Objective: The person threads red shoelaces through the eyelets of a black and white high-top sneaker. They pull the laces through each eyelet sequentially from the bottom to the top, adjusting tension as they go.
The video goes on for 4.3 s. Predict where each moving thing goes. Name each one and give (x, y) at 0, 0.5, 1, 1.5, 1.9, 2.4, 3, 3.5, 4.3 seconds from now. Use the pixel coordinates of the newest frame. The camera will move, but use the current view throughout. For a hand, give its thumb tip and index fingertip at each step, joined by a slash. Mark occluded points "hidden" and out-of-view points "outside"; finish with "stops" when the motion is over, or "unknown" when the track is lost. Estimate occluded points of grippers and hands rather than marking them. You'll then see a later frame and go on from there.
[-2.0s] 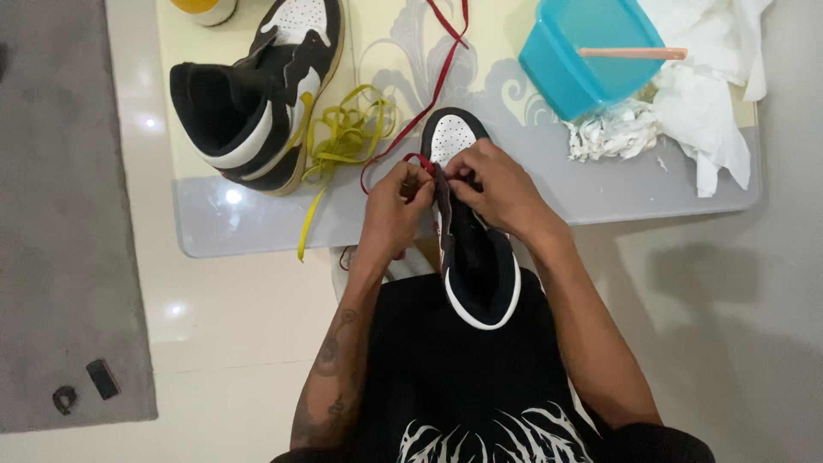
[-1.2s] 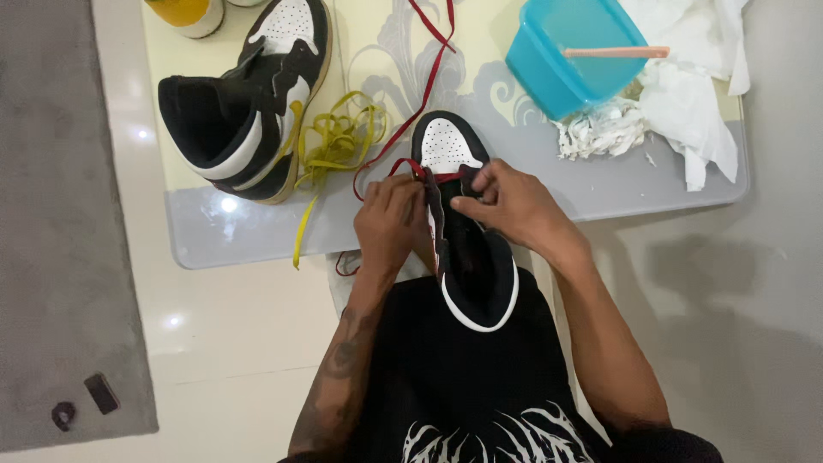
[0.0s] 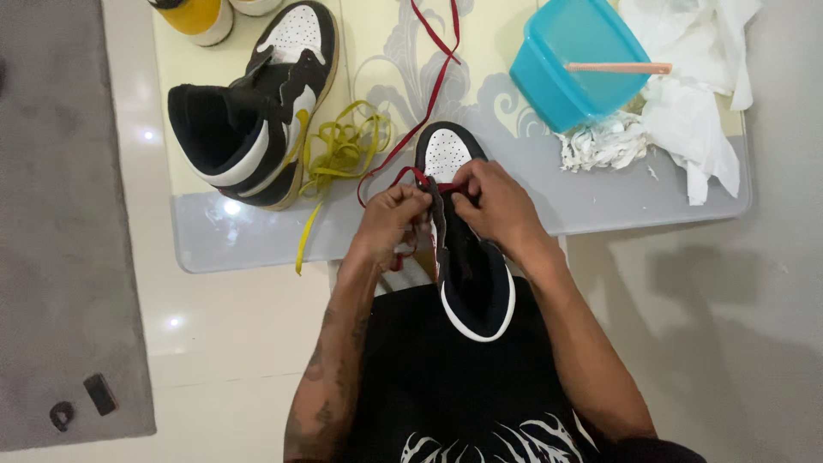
red shoelace: (409, 152) (409, 153) (406, 152) (403, 154) (403, 155) (406, 148) (410, 142) (423, 139) (432, 174)
left hand: (432, 197)/(427, 203) (429, 195)/(426, 202) (422, 196)/(424, 204) (425, 189)/(428, 204) (422, 196)/(425, 205) (424, 189)/(425, 201) (426, 165)/(419, 169) (418, 171)/(440, 164) (431, 203)/(455, 202)
right hand: (453, 198)/(458, 184) (444, 196)/(444, 188) (447, 196)/(452, 187) (461, 211)/(480, 212) (477, 205)/(487, 211) (460, 207)/(472, 203) (464, 208)/(472, 204) (463, 201)/(470, 173) (449, 194)/(440, 173)

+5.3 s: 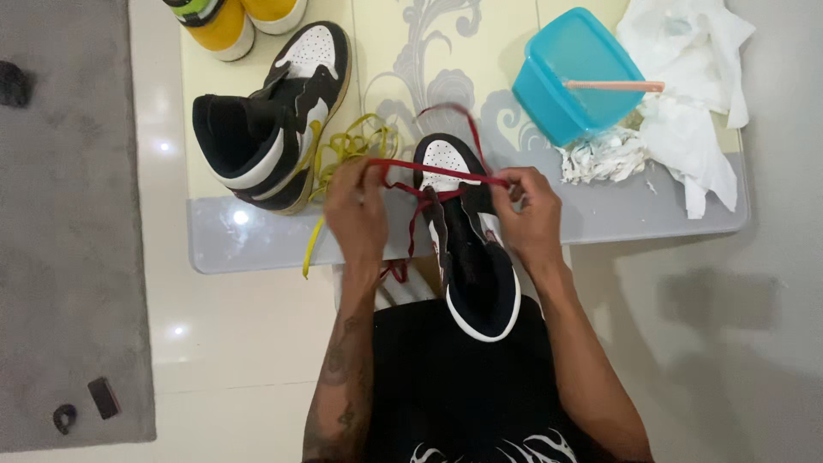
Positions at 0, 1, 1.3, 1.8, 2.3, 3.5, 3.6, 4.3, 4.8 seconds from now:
red shoelace: (435, 171) (441, 201) (442, 199) (446, 188) (450, 192) (391, 179) stops
left hand: (383, 171)/(383, 163) (430, 179)/(433, 175) (470, 204)/(459, 183) (457, 196)/(460, 153) (465, 194)/(467, 178) (472, 195)/(471, 193) (470, 194)/(469, 195) (466, 196)/(461, 203) (471, 194)/(468, 199)
right hand: (493, 185)/(496, 180) (481, 192)/(479, 183) (476, 189)/(471, 184) (479, 195)/(477, 188) (477, 191)/(479, 190) (490, 201)/(491, 213) (493, 202)/(491, 214) (488, 200)/(488, 211) (495, 189)/(487, 198)

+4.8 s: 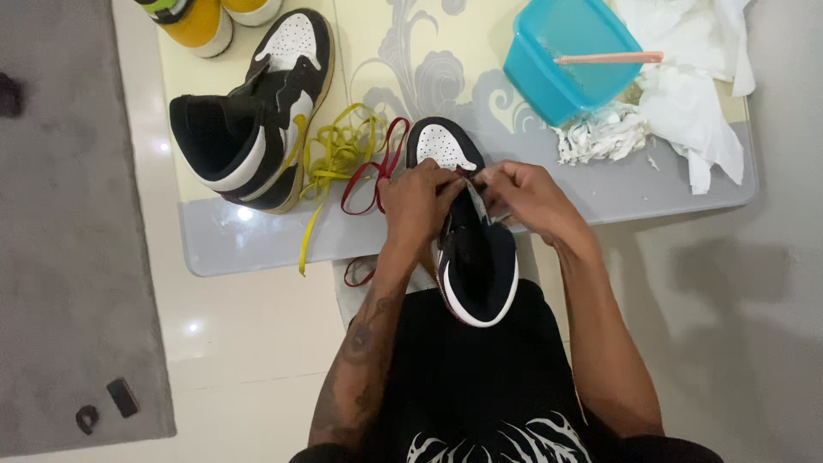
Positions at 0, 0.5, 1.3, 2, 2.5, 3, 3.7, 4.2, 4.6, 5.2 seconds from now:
red shoelace: (381, 170) (436, 180) (443, 177) (442, 178) (427, 177) (437, 179) (426, 179) (450, 178) (433, 177) (448, 178)
left hand: (462, 181)/(460, 187) (447, 190)/(435, 145) (446, 196)/(414, 137) (440, 195)/(398, 143) (435, 188)/(396, 152) (439, 189)/(411, 193) (432, 184)/(414, 185) (429, 184)/(417, 183) (432, 184)/(417, 184) (436, 182)/(419, 185)
right hand: (486, 175)/(479, 185) (485, 174)/(480, 177) (579, 190)/(580, 178) (594, 189)/(593, 189) (467, 177)/(467, 172) (540, 186)/(534, 175) (473, 184)/(472, 174) (579, 205)/(577, 201) (477, 185)/(476, 179) (485, 189)/(485, 170)

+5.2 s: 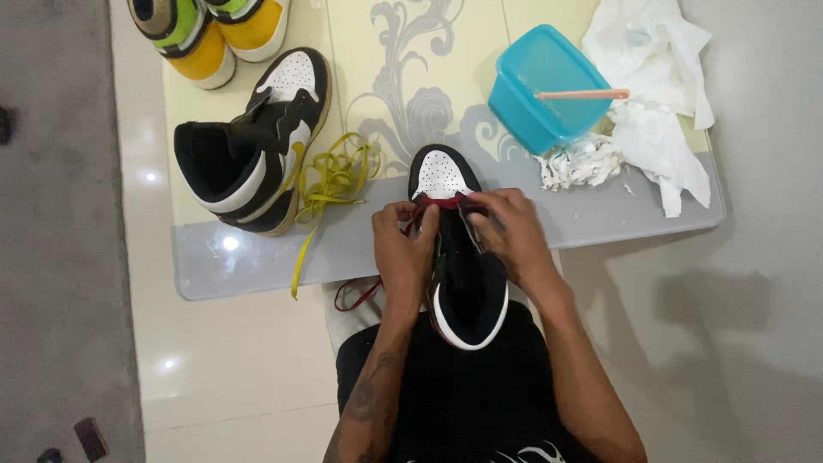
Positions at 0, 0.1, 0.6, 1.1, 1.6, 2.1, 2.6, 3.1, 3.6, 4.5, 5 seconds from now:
red shoelace: (440, 202) (436, 202) (446, 201) (455, 196) (449, 200) (452, 197) (451, 197) (434, 204) (430, 204) (472, 201) (456, 195)
left hand: (429, 205)/(412, 208) (413, 205)/(410, 207) (436, 207)/(431, 198) (440, 198)/(437, 198) (437, 207)/(438, 202) (443, 198)/(438, 199) (443, 198)/(437, 197) (416, 209)/(407, 226) (405, 208)/(408, 230) (374, 195)/(393, 201) (426, 199)/(414, 199)
right hand: (475, 211)/(474, 194) (462, 210)/(461, 196) (468, 204)/(468, 202) (477, 195)/(475, 195) (464, 203)/(466, 207) (470, 195)/(468, 202) (467, 199)/(467, 207) (459, 208)/(466, 209) (474, 197)/(469, 213) (604, 169)/(595, 188) (460, 213)/(472, 213)

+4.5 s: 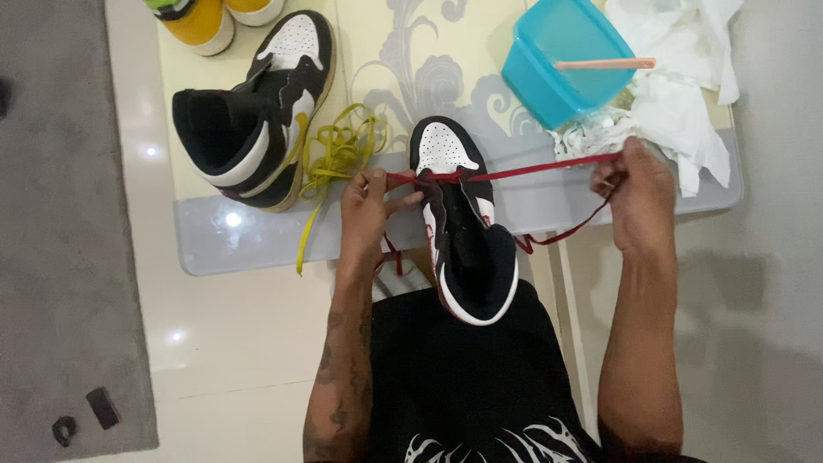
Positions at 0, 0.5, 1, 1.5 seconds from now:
red shoelace: (482, 176) (466, 169) (485, 157) (466, 141)
left hand: (381, 168)/(400, 175) (435, 173)/(423, 173) (470, 163)/(491, 127) (435, 125)/(436, 120)
right hand: (623, 144)/(613, 164) (470, 189)/(481, 189) (475, 181)/(478, 196) (562, 171)/(551, 190)

